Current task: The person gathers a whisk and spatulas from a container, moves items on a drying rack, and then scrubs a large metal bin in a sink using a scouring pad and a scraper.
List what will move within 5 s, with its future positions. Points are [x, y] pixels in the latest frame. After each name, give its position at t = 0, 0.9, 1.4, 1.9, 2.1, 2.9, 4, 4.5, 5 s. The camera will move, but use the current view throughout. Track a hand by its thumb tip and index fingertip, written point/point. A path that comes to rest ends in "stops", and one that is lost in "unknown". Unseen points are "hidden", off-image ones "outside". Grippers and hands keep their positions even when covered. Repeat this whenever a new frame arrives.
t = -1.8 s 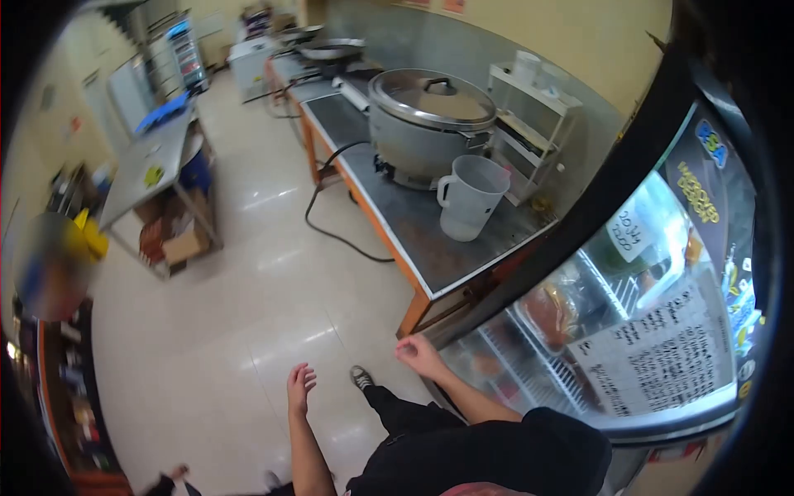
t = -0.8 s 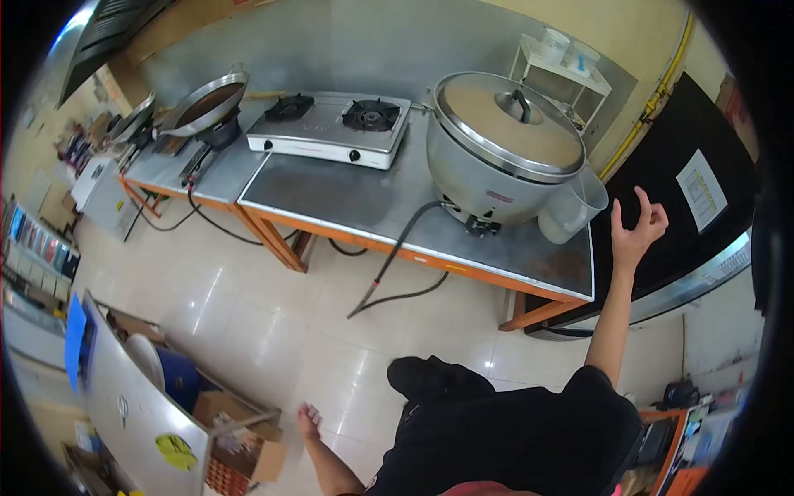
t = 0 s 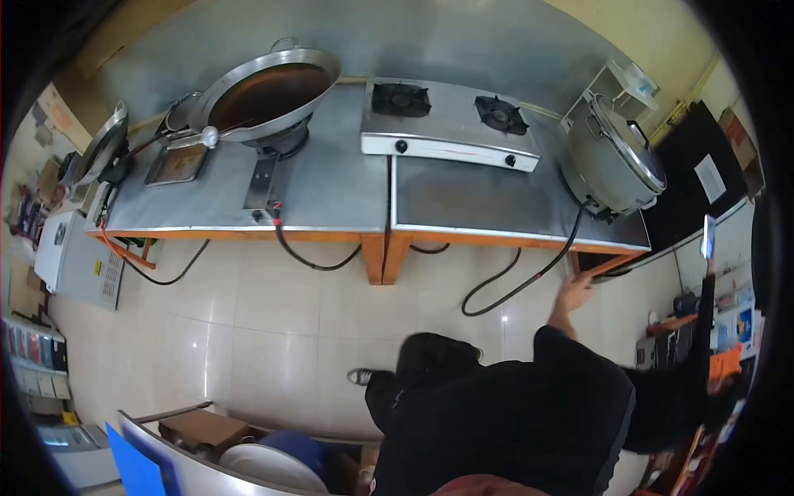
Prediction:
left hand: [362, 448]/[369, 447] [154, 398]/[156, 398] [80, 366]/[80, 367] [87, 380]/[89, 381] [78, 373]/[80, 374] [55, 345]/[56, 345] [35, 309]/[35, 309] [33, 296]/[33, 296] [29, 243]/[29, 242]
right hand: [573, 278]/[584, 276] [150, 325]/[153, 322] [130, 316]/[131, 314] [64, 313]/[65, 313] [57, 325]/[58, 325] [32, 302]/[33, 302] [27, 273]/[28, 274] [27, 263]/[28, 263] [30, 239]/[31, 239]

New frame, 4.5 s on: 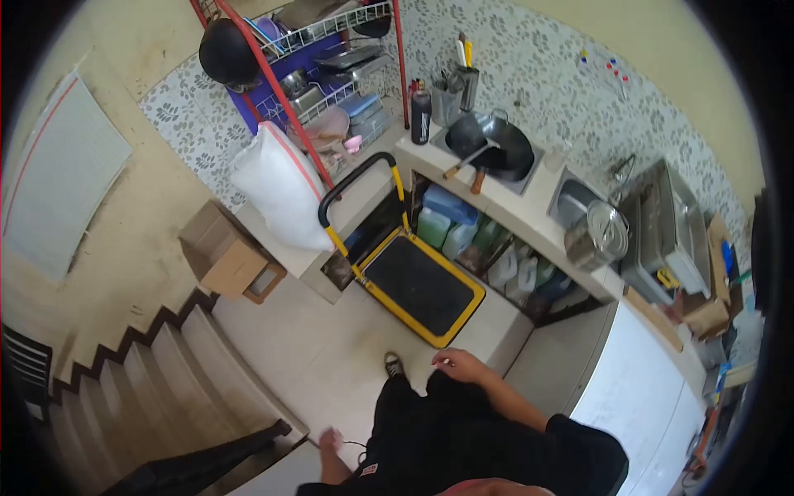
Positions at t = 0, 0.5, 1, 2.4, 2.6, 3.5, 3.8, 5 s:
bunch of whisk and spatulas: [447, 82] [447, 82] [447, 82] [447, 83] [450, 77] [458, 56] [459, 47] [435, 65]
left hand: [331, 425]/[335, 430] [351, 187]/[343, 175] [352, 193]/[338, 186] [451, 88]/[448, 73] [451, 86]/[449, 72] [459, 66]/[460, 61] [460, 48]/[461, 44] [432, 65]/[436, 76]
right hand: [438, 365]/[435, 363] [468, 241]/[466, 240] [469, 123]/[474, 116] [445, 88]/[450, 75] [443, 75]/[450, 68] [457, 49]/[457, 47] [459, 40]/[460, 38] [431, 68]/[441, 61]

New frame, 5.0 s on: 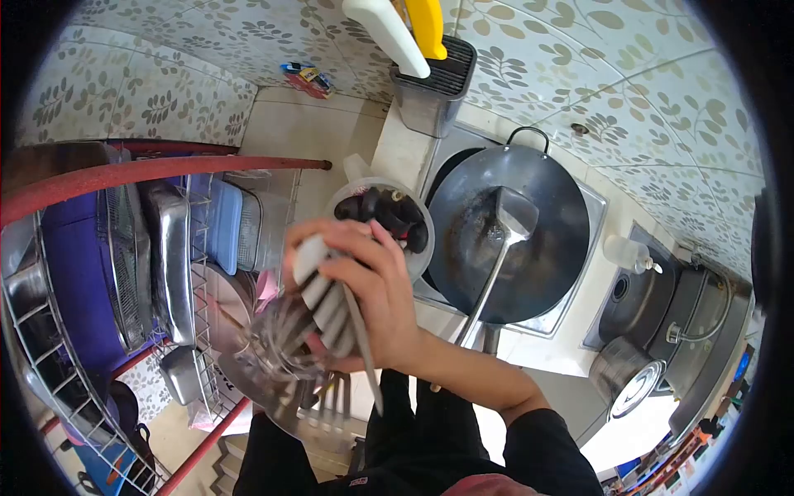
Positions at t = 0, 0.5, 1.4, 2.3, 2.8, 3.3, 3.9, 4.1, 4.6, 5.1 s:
bunch of whisk and spatulas: [316, 325] [373, 285] [376, 327] [397, 249] [397, 249] hidden hidden hidden hidden hidden
dark shaker bottle: [325, 347] [325, 347] [325, 347] [325, 347] [344, 326] [350, 319] [358, 317] [361, 316] [329, 325] [329, 325]
clear container with black rim: [251, 231] [251, 231] [251, 231] [251, 231] [251, 231] [251, 231] [223, 247] [222, 247] [222, 257] [217, 257]
translucent rectangular plastic tub: hidden hidden hidden [264, 257] [264, 257] [264, 257] [264, 257] [264, 257] [264, 257] [252, 242]
left hand: [305, 314]/[337, 252] [383, 282]/[354, 202] [361, 296]/[367, 273] [284, 298]/[268, 266] [365, 318]/[348, 289] [244, 278]/[248, 274] [192, 273]/[190, 266] [187, 274]/[187, 266] [186, 278]/[191, 271] [191, 273]/[198, 262]
right hand: [313, 338]/[323, 266] [374, 300]/[397, 220] [385, 326]/[385, 293] [455, 294]/[483, 257] [354, 329]/[388, 298] [367, 307]/[390, 291] [370, 308]/[397, 292] [372, 309]/[399, 292] [348, 358]/[344, 349] [263, 245]/[248, 229]

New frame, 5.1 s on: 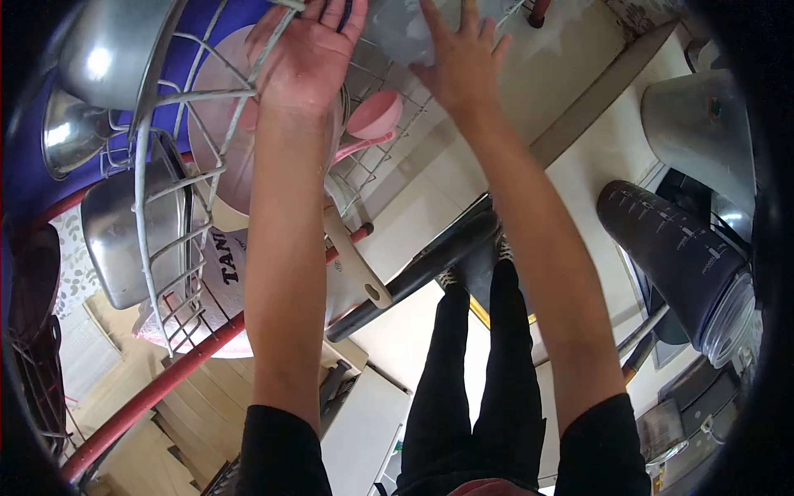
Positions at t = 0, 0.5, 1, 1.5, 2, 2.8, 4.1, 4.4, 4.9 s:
pink frying pan with spatula: [242, 124] [242, 124] [242, 124] [268, 123] [259, 113] [239, 112] [227, 134] [204, 148] [192, 169]
clear container with black rim: [335, 12] [340, 23] [346, 34] [351, 46] stops
translucent rectangular plastic tub: [416, 27] [416, 39] [417, 52] [422, 62] stops
printed plastic cup: [299, 233] [299, 233] [299, 233] [299, 233] [300, 218] [306, 213] hidden hidden hidden
clear plastic cup with green rim: hidden hidden hidden hidden hidden hidden [304, 199] [294, 207] [341, 296]
left hand: outside [247, 17]/outside [260, 76]/[286, 51] [327, 251]/[339, 237] [220, 230]/[243, 218] [226, 259]/[243, 243] [225, 255]/[243, 241] stops
right hand: [434, 43]/outside outside [427, 74]/[432, 38] [404, 219]/[395, 208] [317, 224]/[321, 187] [315, 142]/[342, 123] [317, 205]/[299, 162] [331, 212]/[307, 153] [489, 194]/[448, 145]

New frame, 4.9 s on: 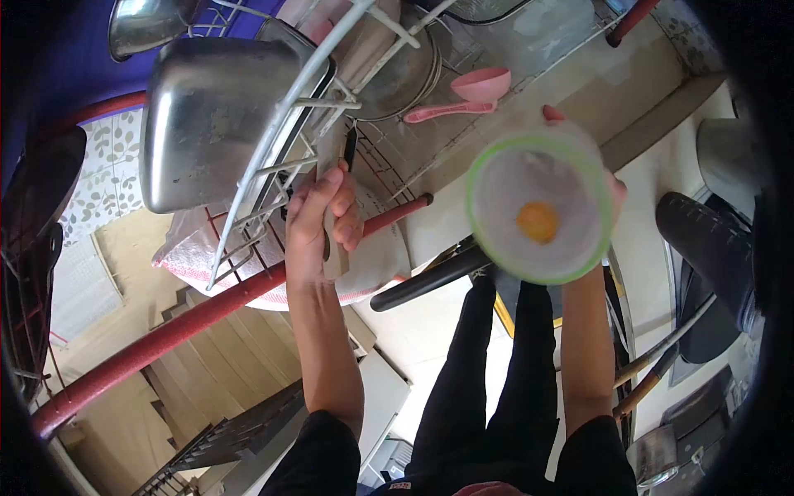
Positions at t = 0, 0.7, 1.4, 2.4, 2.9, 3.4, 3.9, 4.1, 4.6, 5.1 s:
pink frying pan with spatula: [354, 43] [325, 11] [354, 26] stops
clear plastic cup with green rim: [540, 207] [458, 174] [394, 154] stops
left hand: [330, 169]/[344, 164] [398, 154]/[402, 163] [406, 284]/[413, 265] [348, 365]/[356, 354] [345, 371]/[352, 360] [323, 363]/[330, 350] unknown
right hand: [598, 170]/[560, 122] [440, 201]/[456, 147] [596, 445]/[590, 425] unknown

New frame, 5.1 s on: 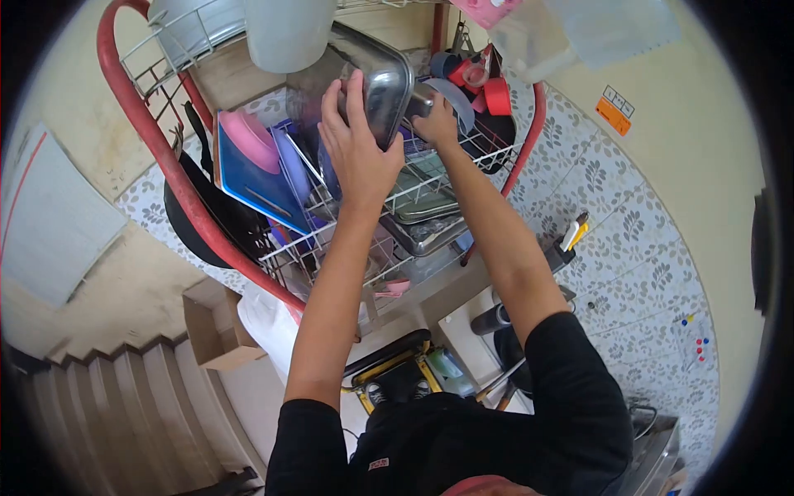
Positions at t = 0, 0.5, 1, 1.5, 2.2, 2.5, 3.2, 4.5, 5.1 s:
clear container with black rim: hidden hidden hidden hidden hidden hidden [442, 239] [434, 234] [490, 233]
large deep steel tray: [360, 84] [358, 92] [348, 78] [373, 89] [379, 121] stops
small rectangular steel pan: [422, 102] [427, 109] [432, 116] [438, 124] stops
left hand: [394, 133]/[359, 74] [388, 128]/[345, 77] [408, 129]/[383, 71] [442, 151]/[455, 102] [444, 193]/[444, 162] [384, 345]/[385, 340] [416, 347]/[414, 345] [432, 252]/[423, 229] [473, 260]/[480, 249]
right hand: [414, 121]/[433, 96] [416, 94]/[420, 78] [417, 94]/[421, 88] [544, 285]/[540, 276] [540, 379]/[537, 373] [535, 378]/[530, 375] [635, 325]/[644, 320] [633, 285]/[653, 285] [631, 289]/[644, 289]

